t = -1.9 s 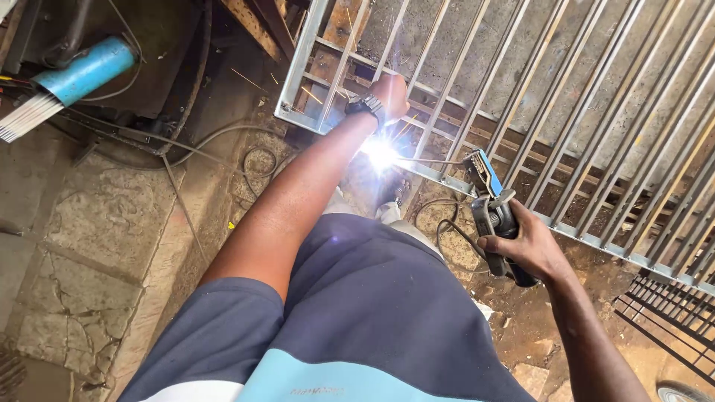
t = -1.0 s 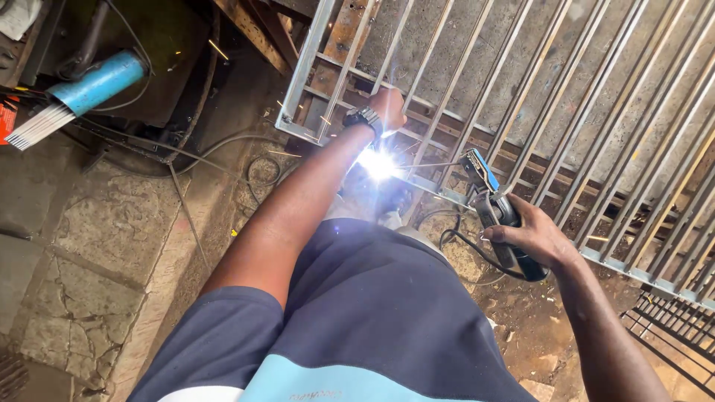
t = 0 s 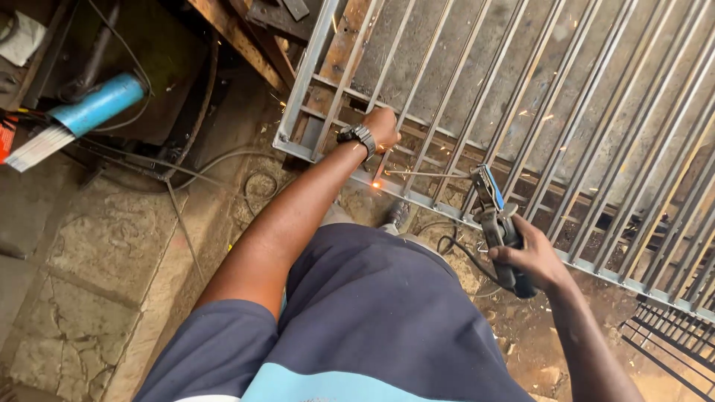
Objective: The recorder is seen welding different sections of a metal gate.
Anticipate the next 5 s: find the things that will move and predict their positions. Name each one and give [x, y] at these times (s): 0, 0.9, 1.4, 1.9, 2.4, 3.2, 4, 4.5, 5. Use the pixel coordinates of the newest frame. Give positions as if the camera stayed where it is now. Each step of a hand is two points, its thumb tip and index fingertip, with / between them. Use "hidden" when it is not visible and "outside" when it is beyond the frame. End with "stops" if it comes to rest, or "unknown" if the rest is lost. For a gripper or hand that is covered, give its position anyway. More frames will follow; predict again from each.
black and blue electrode holder: [500, 232] [464, 234] [447, 225] [450, 219] [451, 218] [460, 210] [451, 212] [415, 211] [411, 204]
welding electrode rod: [429, 174] [401, 169] [379, 173] [382, 171] [385, 170] [391, 167] [389, 148] [348, 159] [347, 157]
black welding cable: [456, 243] [418, 229] [412, 226] [420, 238] [422, 239] [424, 232] [405, 240] [389, 234] [388, 229]
left hand: [396, 136]/[387, 133] [369, 121]/[363, 115] [370, 119]/[361, 115] [366, 118]/[360, 115] [371, 119]/[361, 114] [373, 120]/[366, 114] [342, 89]/[330, 85] [329, 109]/[328, 107] [335, 112]/[331, 106]
right hand: [495, 256]/[498, 228] [449, 256]/[469, 223] [439, 250]/[454, 213] [443, 242]/[456, 213] [444, 240]/[456, 214] [455, 228]/[460, 207] [441, 229]/[453, 203] [405, 230]/[421, 208] [403, 223]/[423, 195]

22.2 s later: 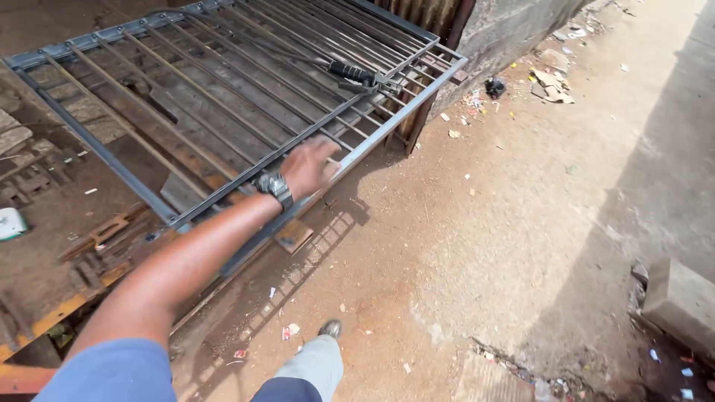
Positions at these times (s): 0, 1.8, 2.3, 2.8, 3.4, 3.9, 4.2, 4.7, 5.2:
black and blue electrode holder: [356, 76] [580, 50] [594, 3] outside [502, 1] [486, 2] [478, 5] stops
black welding cable: [274, 50] [485, 24] [473, 41] [464, 54] [462, 35] [459, 27] [455, 32] [460, 31] [462, 26]
left hand: [338, 166]/[337, 155] [609, 26]/[597, 30] [529, 43]/[518, 39] [440, 55]/[432, 49] [406, 50]/[408, 49] [405, 54]/[403, 58] stops

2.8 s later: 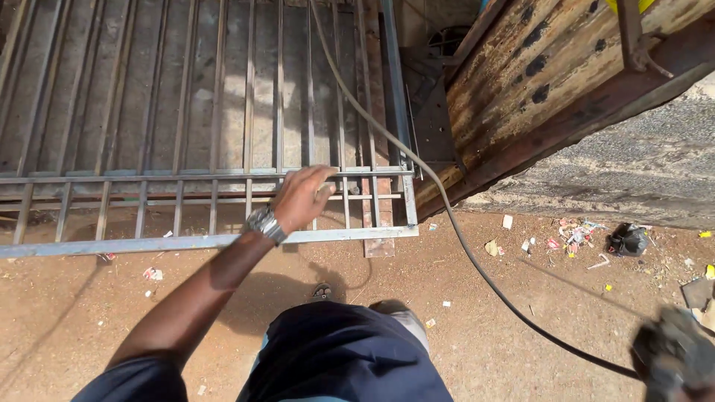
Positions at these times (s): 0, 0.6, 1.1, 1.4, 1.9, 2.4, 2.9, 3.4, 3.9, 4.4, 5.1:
black and blue electrode holder: [674, 355] [513, 189] [498, 167] [485, 160] [481, 158] [476, 157] [479, 156] [478, 159] [478, 160] [482, 162] [478, 156]
welding electrode rod: hidden [427, 167] [423, 154] [412, 154] [405, 157] [403, 158] [404, 157] [403, 161] [405, 162] [407, 163] [404, 153]
black welding cable: [445, 199] [439, 177] [442, 164] [439, 164] [439, 171] [439, 169] [439, 173] [440, 175] [439, 176] [439, 181] [434, 175]
left hand: [332, 188]/[336, 170] [362, 134]/[373, 133] [369, 136]/[363, 139] [370, 136]/[365, 138] [372, 135]/[369, 138] [374, 135]/[370, 137] [375, 137]/[370, 139] [371, 135]/[368, 136] [369, 136]/[367, 137] [371, 135]/[368, 137] [360, 130]/[378, 126]
right hand: [634, 345]/[648, 322] [521, 207]/[519, 183] [500, 188]/[499, 158] [489, 180]/[491, 156] [487, 180]/[485, 150] [485, 184]/[484, 147] [486, 177]/[482, 151] [485, 184]/[485, 157] [485, 184]/[482, 157] [486, 177]/[487, 163] [486, 174]/[486, 159]

